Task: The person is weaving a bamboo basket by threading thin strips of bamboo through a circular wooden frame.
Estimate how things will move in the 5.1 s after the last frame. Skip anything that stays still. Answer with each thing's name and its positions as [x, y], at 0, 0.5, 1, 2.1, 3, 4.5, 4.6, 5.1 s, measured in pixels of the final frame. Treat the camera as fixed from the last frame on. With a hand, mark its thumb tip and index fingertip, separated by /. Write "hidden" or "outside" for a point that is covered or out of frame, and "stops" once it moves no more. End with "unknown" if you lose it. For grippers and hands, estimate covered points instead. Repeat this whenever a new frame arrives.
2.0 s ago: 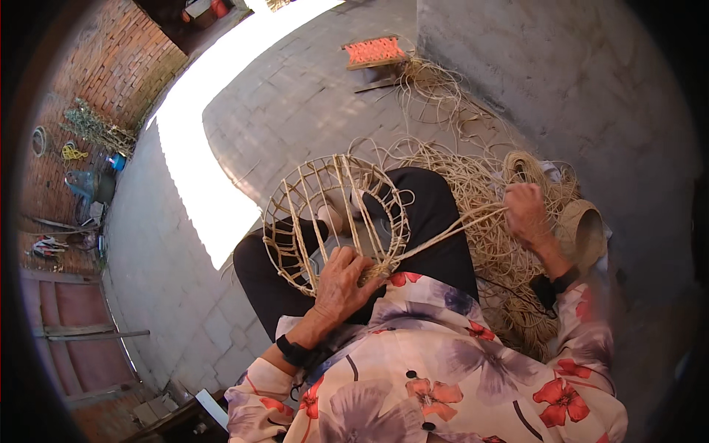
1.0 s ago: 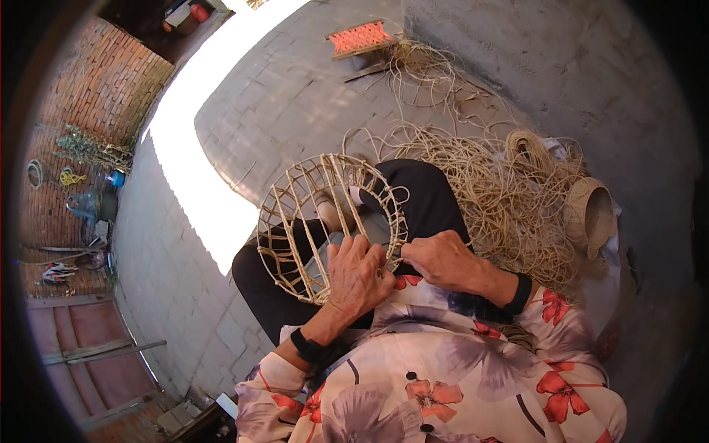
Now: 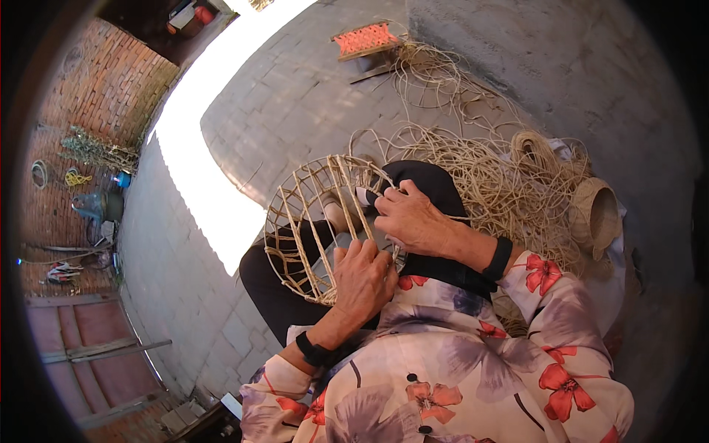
long tan weaving strand: [397, 244] [402, 244] [514, 221] [395, 232] [391, 238] [329, 265] [326, 262] [348, 206]
left hand: [391, 267]/[384, 264] [380, 268]/[385, 263] [400, 266]/[395, 261] [352, 259]/[348, 259] [354, 243]/[363, 230] [299, 278]/[308, 274] [296, 274]/[303, 273] [323, 223]/[323, 219]
right hand: [387, 235]/[389, 227] [404, 271]/[407, 268] [643, 144]/[629, 151] [511, 202]/[512, 198] [393, 287]/[384, 270] [380, 283]/[362, 276] [378, 283]/[361, 276] [363, 303]/[347, 275]

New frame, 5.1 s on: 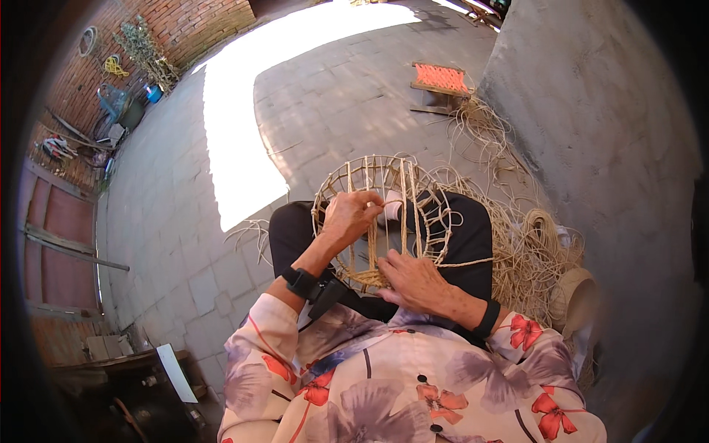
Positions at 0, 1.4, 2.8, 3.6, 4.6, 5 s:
long tan weaving strand: [405, 205] [346, 224] [280, 276] [337, 266] [295, 285] [286, 265]
left hand: [378, 210]/[377, 207] [327, 211]/[328, 200] [217, 284]/[207, 281] [335, 273]/[330, 270] [340, 285]/[335, 283] [345, 272]/[342, 270]
right hand: [384, 294]/[381, 263] [359, 283]/[356, 272] [366, 275]/[358, 264] [368, 274]/[356, 266] [363, 283]/[364, 266] [365, 280]/[366, 267]

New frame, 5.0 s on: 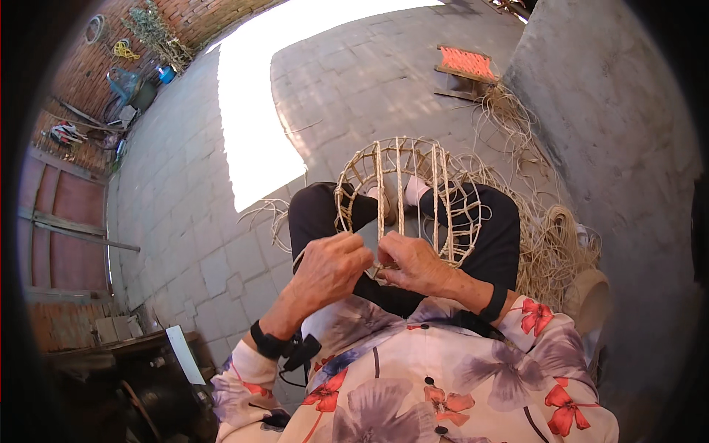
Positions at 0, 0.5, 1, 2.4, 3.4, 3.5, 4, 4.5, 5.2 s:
long tan weaving strand: [304, 255] [360, 245] [331, 229] [331, 216] [337, 229] [335, 229] [277, 273] [302, 222] [378, 197]
left hand: [367, 263]/[364, 261] [371, 229]/[370, 226] [361, 264]/[358, 259] [296, 260]/[297, 251] [365, 275]/[365, 266] [367, 275]/[366, 268] [184, 275]/[186, 283] [237, 296]/[223, 290] [339, 256]/[338, 248]
right hand: [386, 272]/[389, 258] [390, 272]/[383, 260] [386, 270]/[382, 261] [393, 225]/[403, 224] [380, 266]/[374, 261] [379, 266]/[372, 263] [362, 284]/[368, 276] [382, 211]/[382, 220] [401, 207]/[405, 219]

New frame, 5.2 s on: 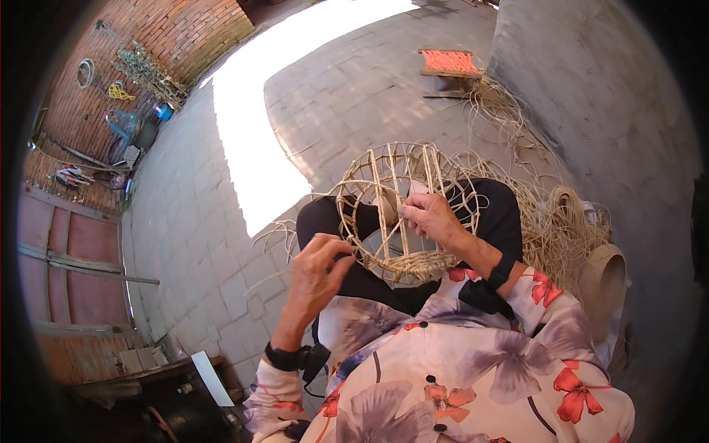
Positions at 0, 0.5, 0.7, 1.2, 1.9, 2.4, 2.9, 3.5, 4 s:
long tan weaving strand: [377, 203] [341, 211] [347, 220] [378, 234] [421, 216] [401, 228] [448, 218] [413, 228] [499, 246]
left hand: [346, 261]/[343, 253] [379, 262]/[376, 257] [383, 272]/[377, 259] [380, 275]/[376, 261] [405, 258]/[401, 255] [409, 252]/[405, 250] [435, 249]/[429, 245] [445, 261]/[436, 247] [442, 261]/[432, 248]
right hand: [400, 209]/[405, 220] [370, 219]/[372, 220] [377, 235]/[372, 229] [414, 247]/[413, 248] [456, 215]/[455, 220] [410, 227]/[405, 211] [475, 216]/[474, 217] [426, 222]/[424, 218] [574, 249]/[574, 246]

